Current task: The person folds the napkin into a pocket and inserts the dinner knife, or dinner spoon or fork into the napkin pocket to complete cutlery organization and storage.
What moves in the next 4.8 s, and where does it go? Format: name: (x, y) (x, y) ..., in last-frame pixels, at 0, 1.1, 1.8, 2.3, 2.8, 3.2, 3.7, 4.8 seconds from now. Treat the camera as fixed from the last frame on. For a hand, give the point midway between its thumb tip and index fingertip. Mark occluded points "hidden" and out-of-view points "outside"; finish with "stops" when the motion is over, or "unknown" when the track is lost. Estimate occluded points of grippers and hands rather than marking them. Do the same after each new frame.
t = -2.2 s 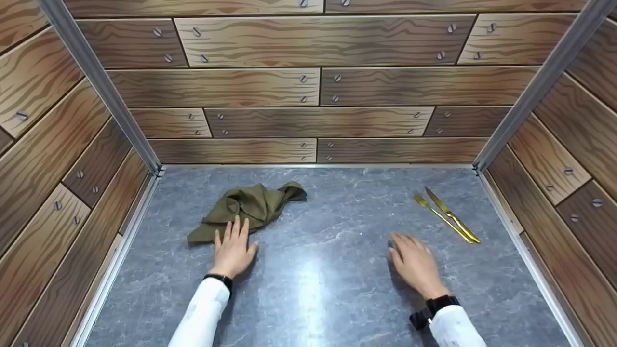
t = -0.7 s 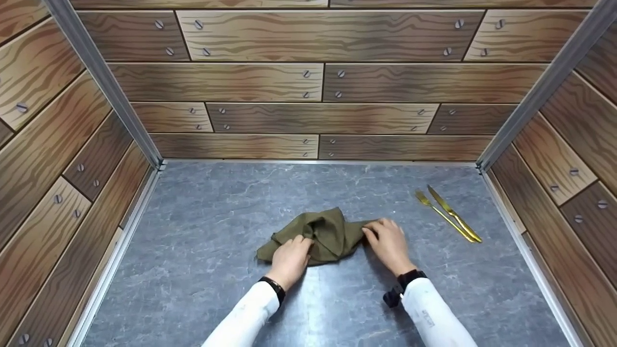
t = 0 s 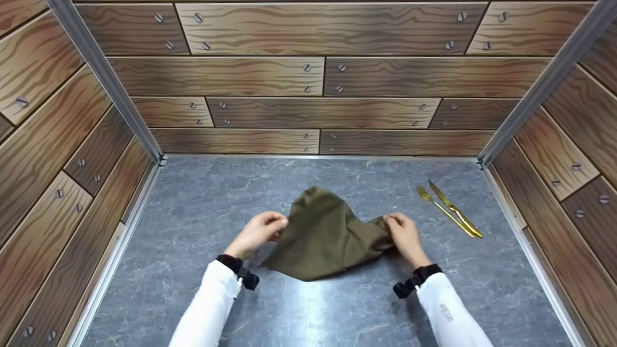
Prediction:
olive green cloth napkin: (324, 238) (312, 247) (310, 248) (311, 251) (323, 244) (323, 250) (320, 253) (325, 259)
left hand: (297, 226) (258, 251) (269, 214) (278, 211) (271, 212) (275, 226) (285, 213) (294, 223)
right hand: (391, 220) (417, 214) (369, 225) (375, 227) (403, 201) (412, 203) (372, 199) (370, 196)

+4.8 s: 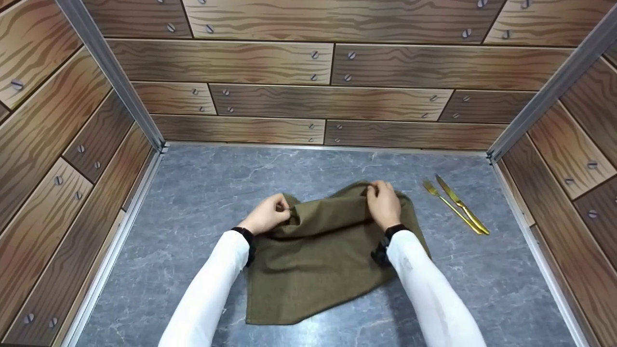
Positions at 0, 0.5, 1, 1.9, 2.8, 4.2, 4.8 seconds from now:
olive green cloth napkin: (328, 253) (324, 244) (325, 244) (328, 235) (327, 234) (326, 214) (327, 223)
left hand: (297, 216) (292, 189) (290, 182) (300, 197) (313, 220) (305, 256) (306, 273)
right hand: (376, 190) (389, 187) (385, 182) (375, 191) (379, 199) (405, 243) (425, 243)

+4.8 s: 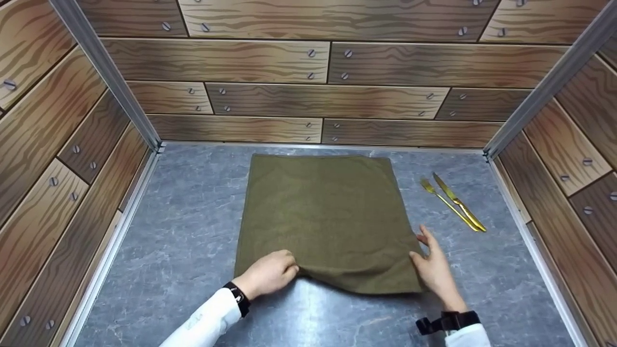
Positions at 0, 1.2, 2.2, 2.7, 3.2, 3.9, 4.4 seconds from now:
olive green cloth napkin: (325, 222) (326, 230) (325, 231) (325, 231) (323, 232) (324, 238) (324, 239)
right hand: (423, 241) (382, 190) (382, 195) (379, 200) (379, 200) (375, 184) (367, 177)

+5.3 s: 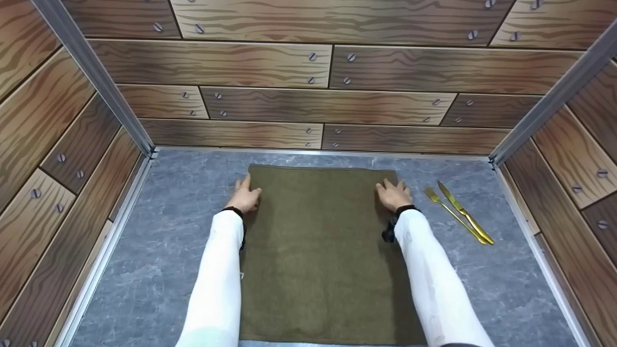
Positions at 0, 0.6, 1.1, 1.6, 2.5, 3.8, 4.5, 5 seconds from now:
olive green cloth napkin: (323, 251) (324, 249) (325, 248) (327, 249) (326, 243) (328, 233) (326, 241) (327, 242)
left hand: (265, 186) (269, 189) (270, 183) (269, 169) (255, 157) (248, 200) (247, 257) (248, 276)
right hand: (389, 186) (392, 179) (395, 168) (399, 170) (412, 161) (423, 209) (424, 270) (422, 286)

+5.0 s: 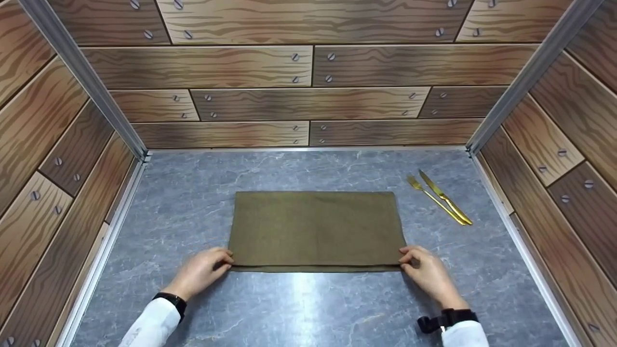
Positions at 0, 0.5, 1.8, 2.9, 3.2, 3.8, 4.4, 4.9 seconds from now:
left hand: (244, 266) (245, 266) (245, 275) (252, 275) (251, 275) (245, 272) (298, 218) (311, 216)
right hand: (407, 266) (412, 264) (410, 261) (415, 265) (415, 268) (406, 260) (345, 218) (327, 211)

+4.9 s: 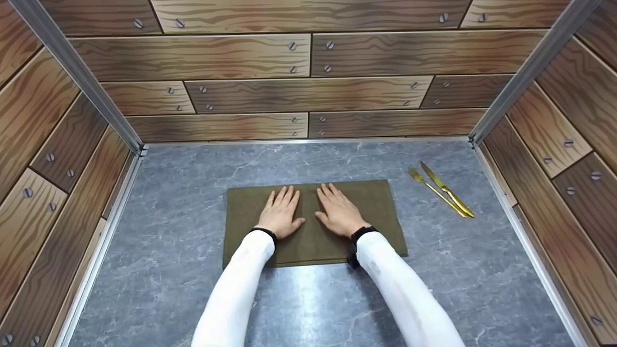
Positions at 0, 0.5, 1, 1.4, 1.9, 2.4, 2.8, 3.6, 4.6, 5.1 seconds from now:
left hand: (310, 209) (309, 206) (309, 204) (308, 204) (301, 202) (269, 201) (267, 200) (284, 209) (275, 232) (274, 232)
right hand: (327, 205) (327, 208) (322, 202) (323, 199) (363, 194) unknown

